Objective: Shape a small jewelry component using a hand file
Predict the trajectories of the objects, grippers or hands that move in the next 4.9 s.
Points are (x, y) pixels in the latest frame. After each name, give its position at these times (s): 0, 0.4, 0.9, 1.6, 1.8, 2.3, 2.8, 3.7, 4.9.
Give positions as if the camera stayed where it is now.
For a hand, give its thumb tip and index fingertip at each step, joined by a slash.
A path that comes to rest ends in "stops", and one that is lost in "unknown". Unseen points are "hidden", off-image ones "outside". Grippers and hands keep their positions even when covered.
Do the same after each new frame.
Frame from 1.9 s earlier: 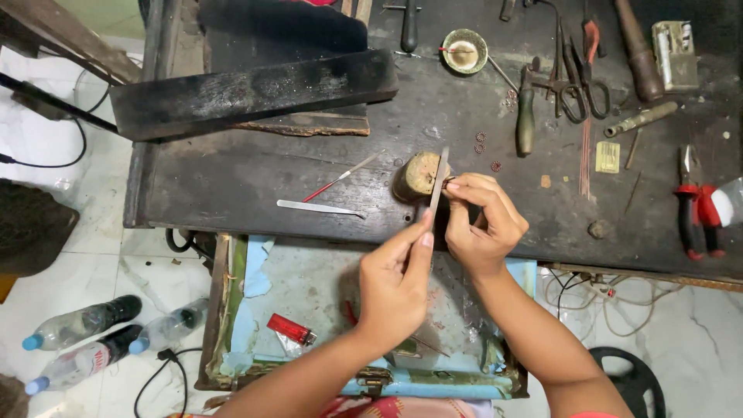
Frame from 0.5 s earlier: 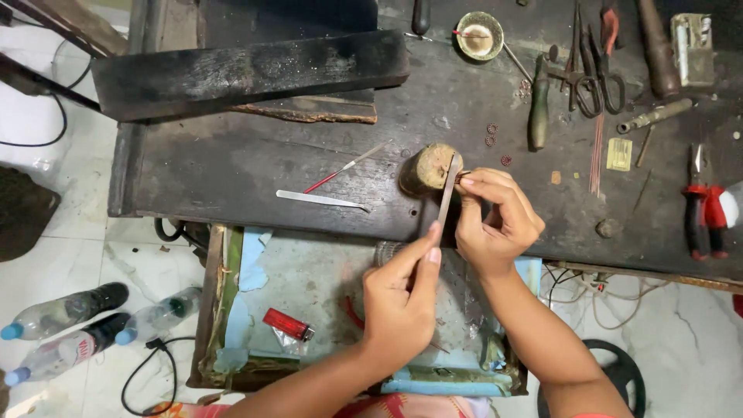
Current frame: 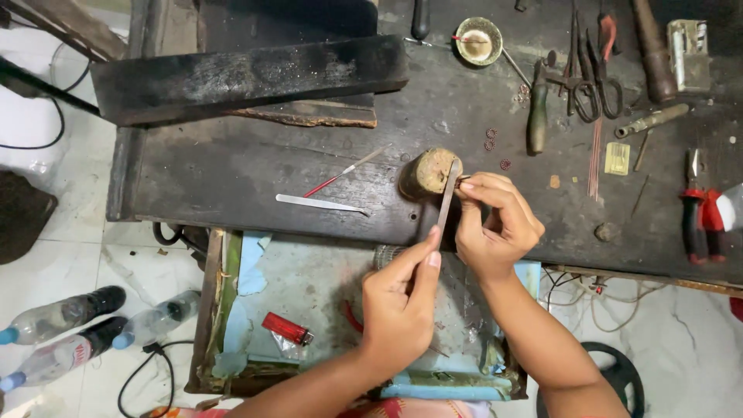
flat metal hand file: (447, 202) (443, 170) (441, 173) (457, 156) (448, 158) (454, 154) (457, 155) (456, 154) (444, 169)
left hand: (432, 258)/(439, 234) (430, 223)/(435, 194) (431, 233)/(434, 205) (447, 204)/(453, 178) (438, 212)/(442, 184) (444, 202)/(450, 174) (440, 199)/(447, 169) (447, 202)/(452, 178) (439, 206)/(446, 180)
right hand: (461, 175)/(462, 191) (462, 176)/(463, 190) (471, 181)/(466, 192) (463, 174)/(461, 190) (463, 175)/(462, 190) (465, 174)/(463, 190) (463, 174)/(461, 191) (480, 187)/(465, 190) (467, 176)/(462, 192)

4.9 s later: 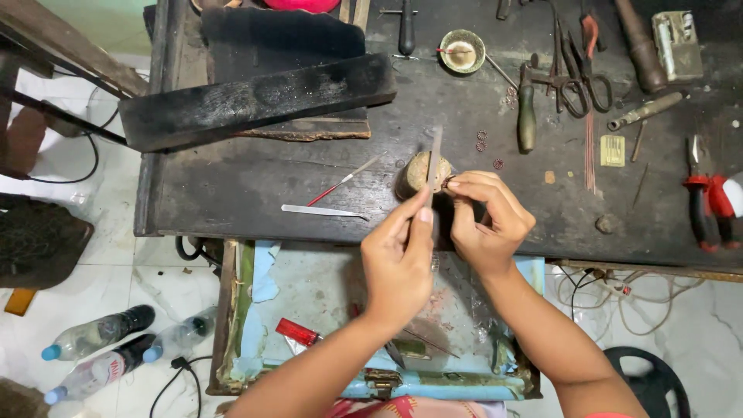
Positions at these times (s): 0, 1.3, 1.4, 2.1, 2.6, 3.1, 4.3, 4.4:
flat metal hand file: (433, 171) (441, 180) (441, 168) (445, 166) (444, 163) (462, 160) (468, 169) (467, 166)
small copper jewelry component: (446, 182) (448, 181) (448, 181) (448, 181) (448, 181) (473, 230) (480, 249) (476, 244)
left hand: (431, 205)/(436, 180) (428, 216)/(429, 188) (429, 214)/(430, 186) (435, 202)/(441, 177) (434, 203)/(441, 177) (465, 242)/(465, 228) (468, 256)/(470, 243) (462, 248)/(471, 234)
right hand: (454, 175)/(450, 190) (457, 175)/(450, 190) (456, 177)/(450, 190) (456, 177)/(451, 190) (457, 177)/(450, 191) (478, 238)/(484, 233) (485, 259)/(489, 248) (480, 250)/(485, 244)

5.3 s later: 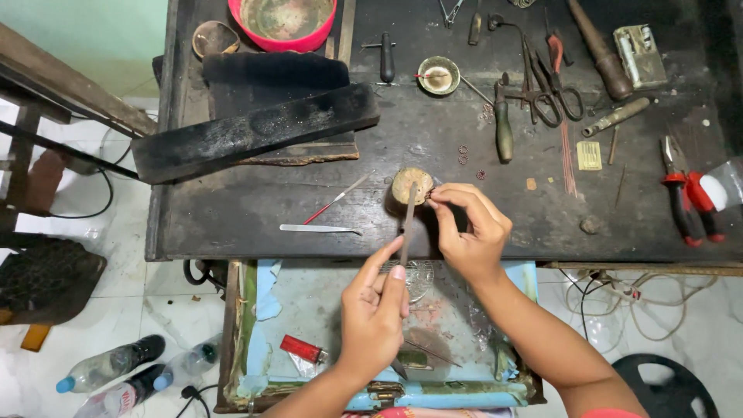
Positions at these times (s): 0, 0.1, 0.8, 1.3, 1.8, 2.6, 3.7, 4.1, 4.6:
flat metal hand file: (407, 224) (417, 226) (416, 212) (424, 188) (422, 187) (376, 214) (375, 189) stops
small copper jewelry component: (428, 196) (428, 195) (427, 195) (428, 193) (429, 193) (432, 196) (443, 253) (439, 234) (433, 242)
left hand: (400, 269)/(404, 238) (410, 271)/(413, 242) (412, 257)/(415, 228) (417, 221)/(422, 195) (422, 228)/(422, 203) (372, 237)/(368, 215) (436, 260)/(436, 250) (432, 239)/(435, 234) (428, 242)/(432, 240)
right hand: (438, 196)/(435, 199) (439, 195)/(435, 199) (431, 191)/(432, 200) (433, 188)/(434, 199) (443, 195)/(436, 198) (437, 196)/(438, 202) (450, 255)/(446, 247) (444, 233)/(441, 229) (435, 243)/(436, 240)

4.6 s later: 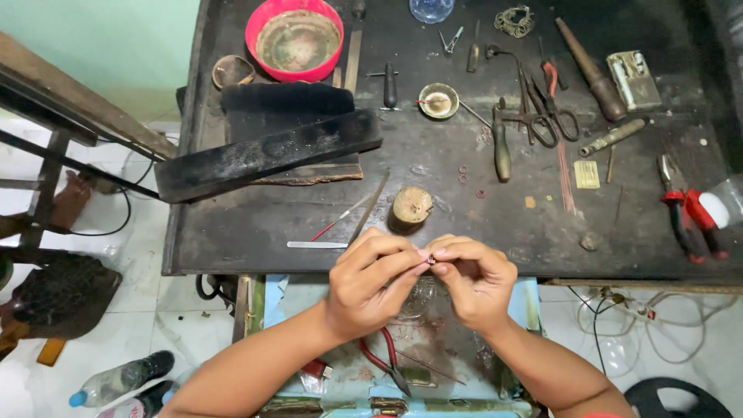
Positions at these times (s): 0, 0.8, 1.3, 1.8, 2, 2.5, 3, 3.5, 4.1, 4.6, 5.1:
small copper jewelry component: (431, 260) (433, 275) (390, 238) (378, 214) (381, 212) (386, 216) (410, 253) hidden hidden hidden (432, 247)
small copper ring: (462, 179) (462, 179) (462, 179) (462, 179) (462, 179) (465, 179) (434, 258) hidden hidden (450, 229) (433, 247)
left hand: (425, 260)/(428, 258) (428, 276)/(430, 272) (390, 242)/(384, 237) (372, 219)/(371, 213) (377, 216)/(376, 209) (379, 218)/(381, 210) (409, 253)/(406, 253) (415, 260)/(423, 257) (418, 260)/(426, 254) (413, 242)/(420, 226) (426, 251)/(432, 239)
right hand: (433, 261)/(435, 258) (436, 272)/(437, 271) (557, 196)/(555, 187) (459, 239)/(457, 221) (467, 214)/(467, 194) (466, 185)/(474, 165) (433, 265)/(441, 247) (478, 210)/(476, 199) (461, 241)/(456, 227) (449, 232)/(449, 213) (429, 248)/(435, 238)

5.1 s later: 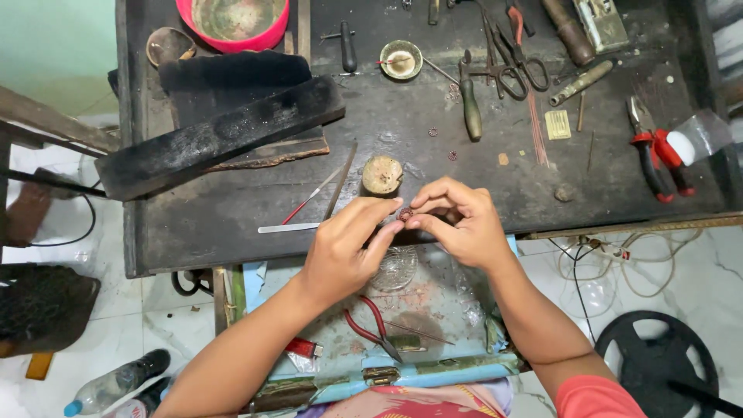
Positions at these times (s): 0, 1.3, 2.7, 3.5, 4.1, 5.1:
red-handled needle file: (313, 194) (313, 194) (313, 194) (313, 194) (312, 196) (308, 245)
small copper jewelry component: (405, 215) (397, 211) (401, 215) (420, 188) (435, 180) (381, 154)
small copper ring: (406, 215) (398, 211) (403, 215) (420, 188) (435, 180) hidden
left hand: (398, 220)/(403, 206) (389, 216)/(394, 205) (393, 220)/(398, 210) (279, 170)/(274, 155) (326, 227)/(315, 221) (298, 268)/(305, 254)
right hand: (404, 216)/(408, 205) (412, 215)/(412, 201) (401, 216)/(406, 210) (422, 194)/(423, 180) (432, 189)/(445, 177) (386, 156)/(383, 148)

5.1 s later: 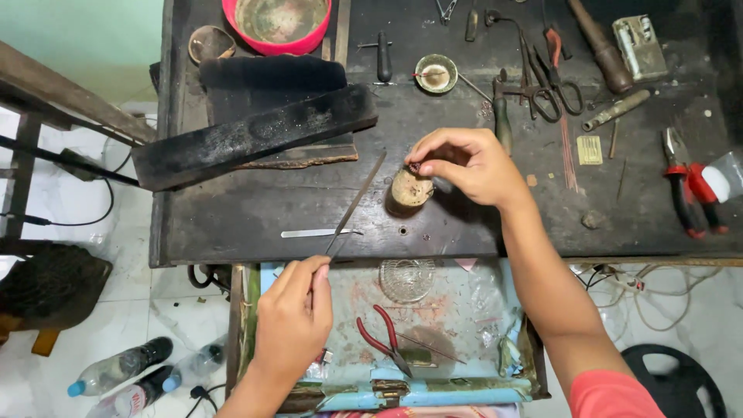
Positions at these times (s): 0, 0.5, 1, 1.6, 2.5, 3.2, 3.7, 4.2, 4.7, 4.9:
red-handled needle file: (333, 252) (377, 225) (384, 214) (390, 215) (405, 191) (402, 196) (389, 211) (398, 196) (392, 213) (394, 205)
left hand: (322, 274)/(330, 261) (369, 243)/(371, 234) (385, 227)/(388, 219) (379, 238)/(394, 223) (395, 207)/(408, 195) (392, 213)/(408, 199) (373, 239)/(388, 220) (387, 219)/(401, 199) (379, 238)/(396, 218) (380, 229)/(397, 210)
right hand: (419, 170)/(417, 162) (418, 178)/(417, 176) stops

